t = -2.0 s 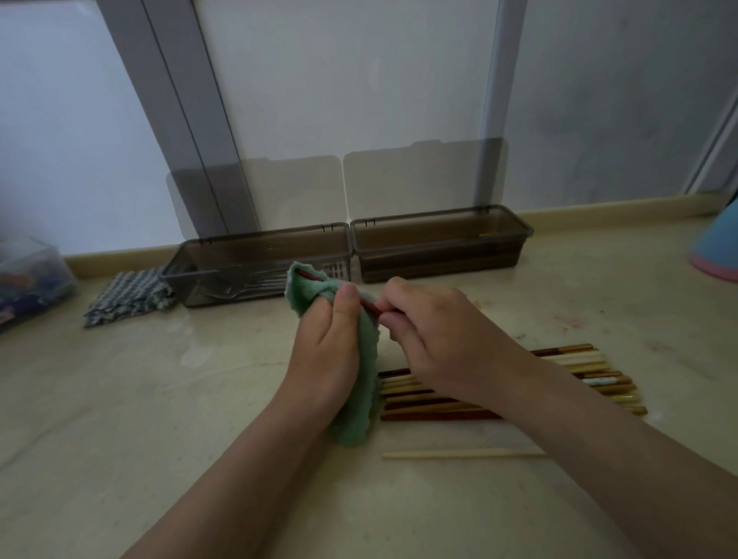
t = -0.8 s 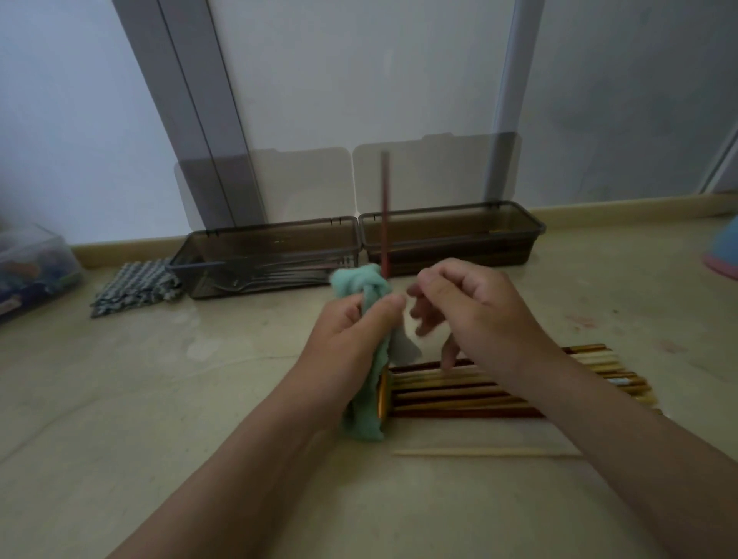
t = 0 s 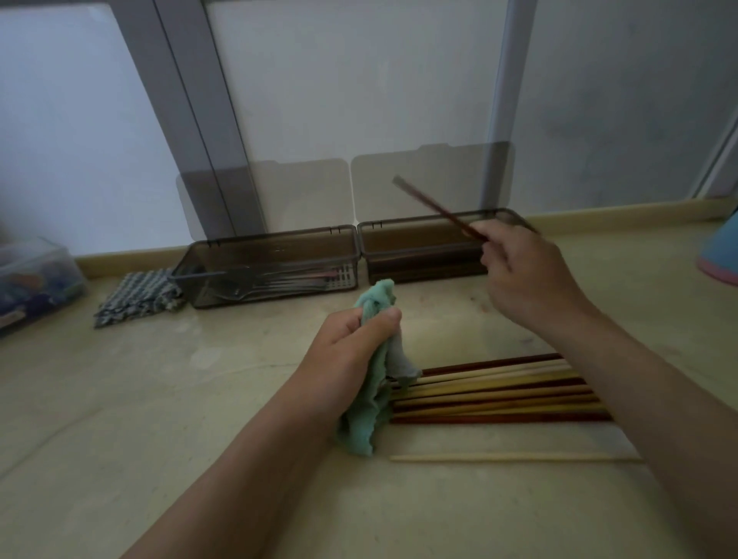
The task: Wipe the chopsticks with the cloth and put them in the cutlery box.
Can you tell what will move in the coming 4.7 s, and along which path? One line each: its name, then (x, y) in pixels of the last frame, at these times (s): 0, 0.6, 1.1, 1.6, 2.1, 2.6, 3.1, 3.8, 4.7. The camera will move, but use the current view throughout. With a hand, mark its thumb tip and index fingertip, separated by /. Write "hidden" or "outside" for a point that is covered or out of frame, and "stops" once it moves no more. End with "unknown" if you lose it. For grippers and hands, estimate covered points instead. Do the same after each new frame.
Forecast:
green cloth: (376, 363) (361, 346) (358, 346) (352, 344) (360, 342) (339, 331) (378, 342) (409, 379) (372, 361)
red chopstick with yellow end: (487, 240) (452, 244) hidden hidden hidden hidden hidden hidden hidden
red chopstick with yellow end: hidden hidden (490, 365) (508, 319) (430, 324) (412, 319) (378, 319) (428, 298) (450, 248)
left hand: (398, 306)/(401, 343) (354, 305)/(383, 301) (350, 310)/(376, 294) (346, 307)/(370, 293) (350, 288)/(383, 293) (312, 285)/(337, 287) (380, 303)/(393, 318) (424, 357)/(421, 382) (373, 321)/(387, 343)
right hand: (488, 236)/(462, 225) (475, 250)/(451, 245) (459, 368)/(460, 366) (460, 298)/(458, 309) (416, 323)/(414, 336) (412, 319)/(400, 333) (413, 282)/(404, 307) (449, 265)/(431, 272) (463, 249)/(433, 243)

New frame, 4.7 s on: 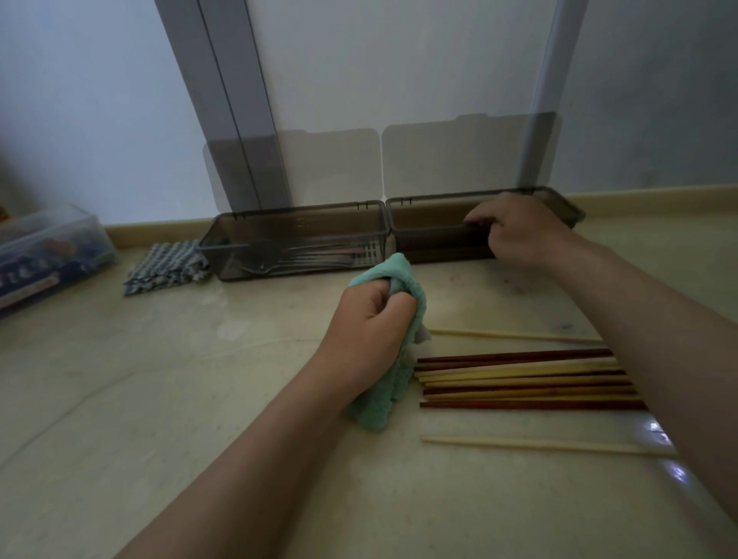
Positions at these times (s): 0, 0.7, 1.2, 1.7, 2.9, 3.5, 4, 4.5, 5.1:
green cloth: (405, 340) (387, 319) (385, 311) (377, 310) (455, 352) (414, 322) (403, 319) stops
pale wooden chopstick: (530, 337) (522, 271) (454, 309) (429, 304) (489, 294) (531, 215) (484, 219) hidden hidden
red chopstick with yellow end: hidden hidden hidden hidden hidden (508, 356) (508, 356) (527, 359) (536, 305)
left hand: (406, 298)/(421, 322) (382, 265)/(407, 271) (358, 248)/(400, 263) (348, 252)/(387, 267) (468, 320)/(471, 353) (417, 289)/(430, 316) (401, 287)/(406, 311) (395, 282)/(409, 305) (396, 278)/(415, 297)
right hand: (499, 228)/(466, 222) (490, 272)/(488, 277) (431, 309)/(435, 319) (429, 315)/(429, 337) (470, 256)/(450, 277) (524, 213)/(500, 220) (486, 230)/(458, 231) (467, 343)/(464, 338) (470, 289)/(469, 295)

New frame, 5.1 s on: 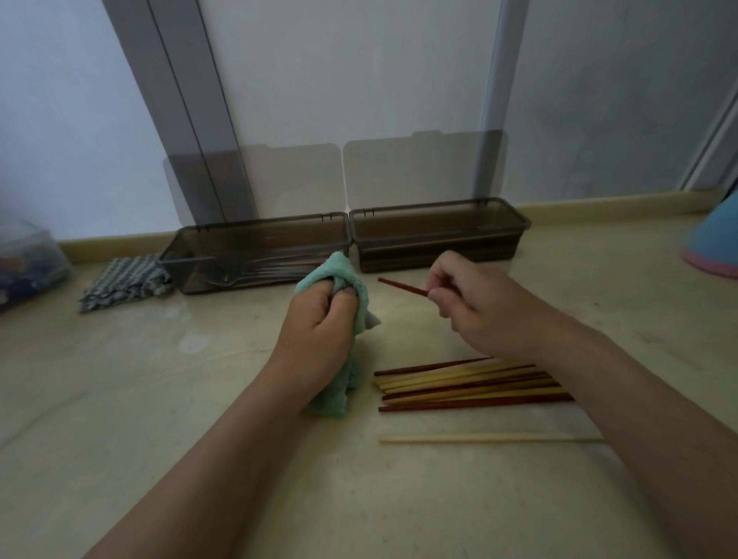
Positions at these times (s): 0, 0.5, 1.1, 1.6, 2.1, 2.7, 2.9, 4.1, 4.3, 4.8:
green cloth: (356, 326) (323, 308) (340, 309) (370, 320) (417, 364) (368, 329) (365, 329) (347, 326) (352, 327) (333, 314)
red chopstick with yellow end: (479, 308) (419, 284) (372, 311) (357, 284) (442, 285) (477, 218) (457, 221) hidden hidden hidden
red chopstick with yellow end: (479, 360) (479, 360) (479, 360) (479, 360) (479, 360) (479, 360) (479, 360) (476, 302) (446, 308) (390, 330)
left hand: (353, 286)/(372, 304) (296, 257)/(317, 269) (308, 259)/(334, 275) (380, 286)/(390, 313) (429, 336)/(430, 368) (370, 287)/(380, 317) (366, 288)/(377, 316) (338, 278)/(358, 295) (341, 273)/(366, 291) (307, 266)/(333, 281)
right hand: (424, 294)/(421, 300) (416, 285)/(404, 285) (380, 314)/(368, 328) (401, 279)/(393, 301) (465, 236)/(447, 251) (465, 212)/(441, 205) (448, 219)/(424, 220) (441, 287)/(442, 297) (415, 297)/(417, 306) (376, 326)/(370, 350)

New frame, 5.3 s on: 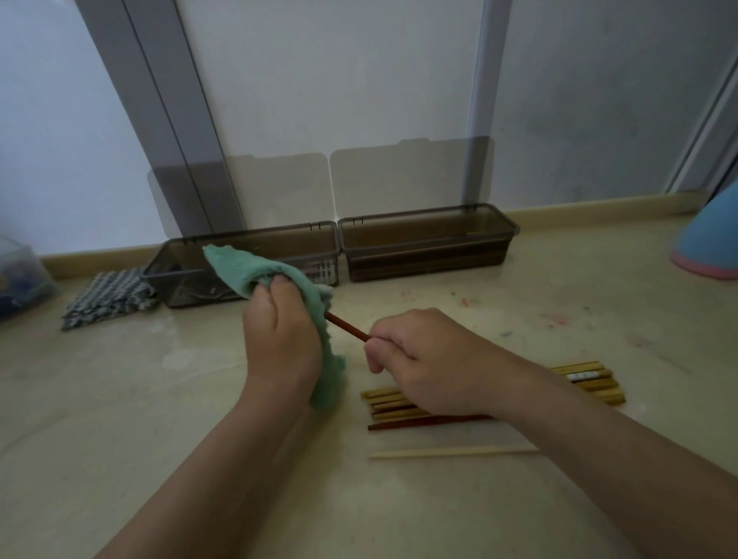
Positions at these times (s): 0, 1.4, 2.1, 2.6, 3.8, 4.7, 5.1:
green cloth: (316, 313) (395, 364) (344, 337) (343, 338) (333, 337) (312, 311) (345, 317)
red chopstick with yellow end: (357, 333) (414, 285) (442, 230) (418, 240) hidden hidden hidden
light wooden chopstick: hidden hidden hidden hidden (423, 337) (359, 321) (344, 313)
left hand: (283, 274)/(310, 289) (407, 334)/(395, 370) (334, 298)/(343, 326) (334, 297)/(343, 327) (320, 280)/(340, 301) (279, 270)/(305, 285) (324, 275)/(342, 303)
right hand: (363, 335)/(365, 367) (426, 254)/(412, 263) (454, 230)/(420, 227) (459, 243)/(430, 227) (391, 324)/(387, 328) (384, 328)/(380, 351) (370, 332)/(373, 360)

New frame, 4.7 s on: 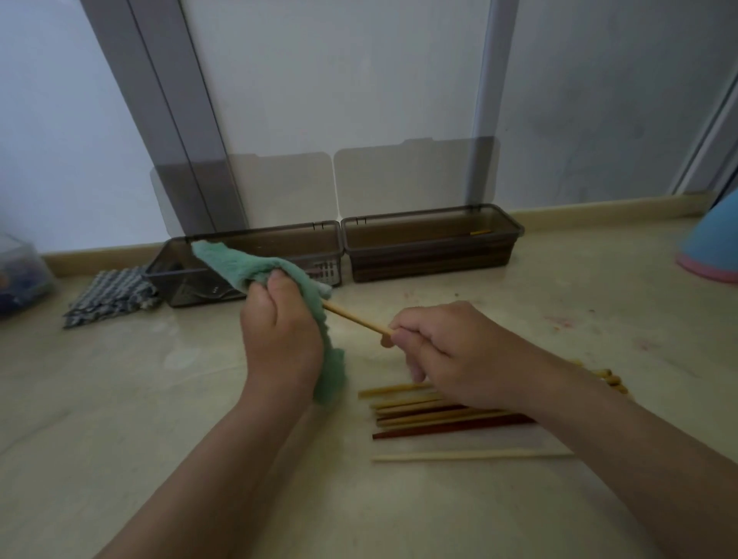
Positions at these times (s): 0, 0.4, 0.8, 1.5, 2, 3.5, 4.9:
green cloth: (316, 312) (350, 319) (395, 365) (394, 381) (374, 375) (333, 341) (318, 319)
light wooden chopstick: (363, 323) (349, 315) (388, 359) (407, 319) (457, 269) hidden hidden
yellow wooden chopstick: (427, 386) (427, 386) (427, 386) (427, 386) (427, 386) (475, 329) (326, 309)
left hand: (283, 270)/(309, 286) (328, 276)/(347, 305) (415, 323)/(417, 366) (411, 343)/(402, 378) (393, 329)/(388, 362) (324, 290)/(342, 312) (284, 270)/(310, 285)
right hand: (389, 330)/(384, 354) (375, 334)/(378, 363) (400, 280)/(392, 303) (416, 267)/(403, 291) (502, 210)/(477, 219) (440, 319)/(441, 327) (387, 334)/(383, 361)

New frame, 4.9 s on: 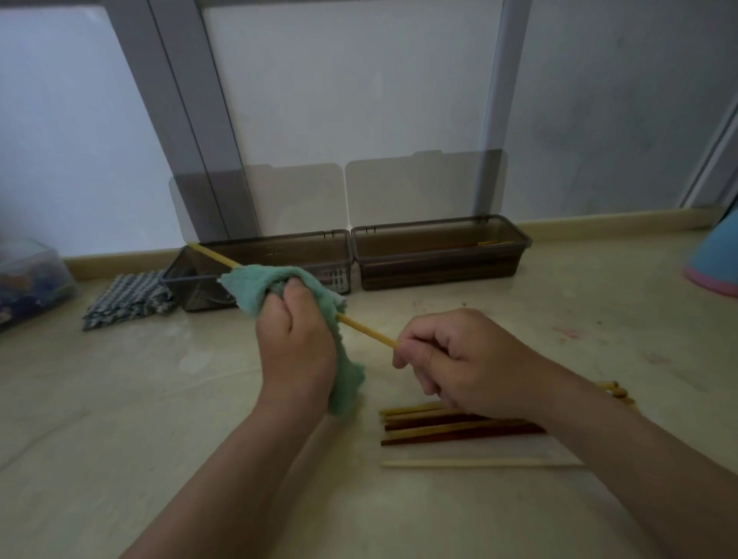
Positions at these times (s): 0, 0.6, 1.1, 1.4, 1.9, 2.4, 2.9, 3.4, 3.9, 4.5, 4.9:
green cloth: (330, 326) (419, 387) (389, 380) (382, 372) (377, 367) (370, 366) (368, 367) (359, 356) (345, 329) (377, 327) (426, 367)
yellow wooden chopstick: (340, 317) (424, 319) (542, 241) (446, 225) hidden hidden hidden hidden hidden hidden hidden
red chopstick with yellow end: hidden hidden (496, 413) (496, 413) (496, 413) (489, 409) (490, 397) (433, 350) (379, 345) (344, 290) (413, 321)
left hand: (299, 278)/(323, 293) (435, 354)/(433, 393) (400, 339)/(388, 378) (384, 336)/(377, 371) (377, 331)/(367, 362) (366, 322)/(362, 356) (363, 321)/(362, 354) (350, 296)/(366, 322) (317, 282)/(341, 303) (363, 291)/(379, 325) (433, 347)/(439, 379)
right hand: (397, 342)/(392, 368) (423, 283)/(407, 303) (527, 216)/(503, 220) (447, 228)/(418, 221) (456, 251)/(434, 248) (436, 397)/(430, 397) (432, 391)/(428, 395) (395, 340)/(393, 337) (368, 341)/(372, 364) (378, 337)/(382, 364) (417, 280)/(406, 306)

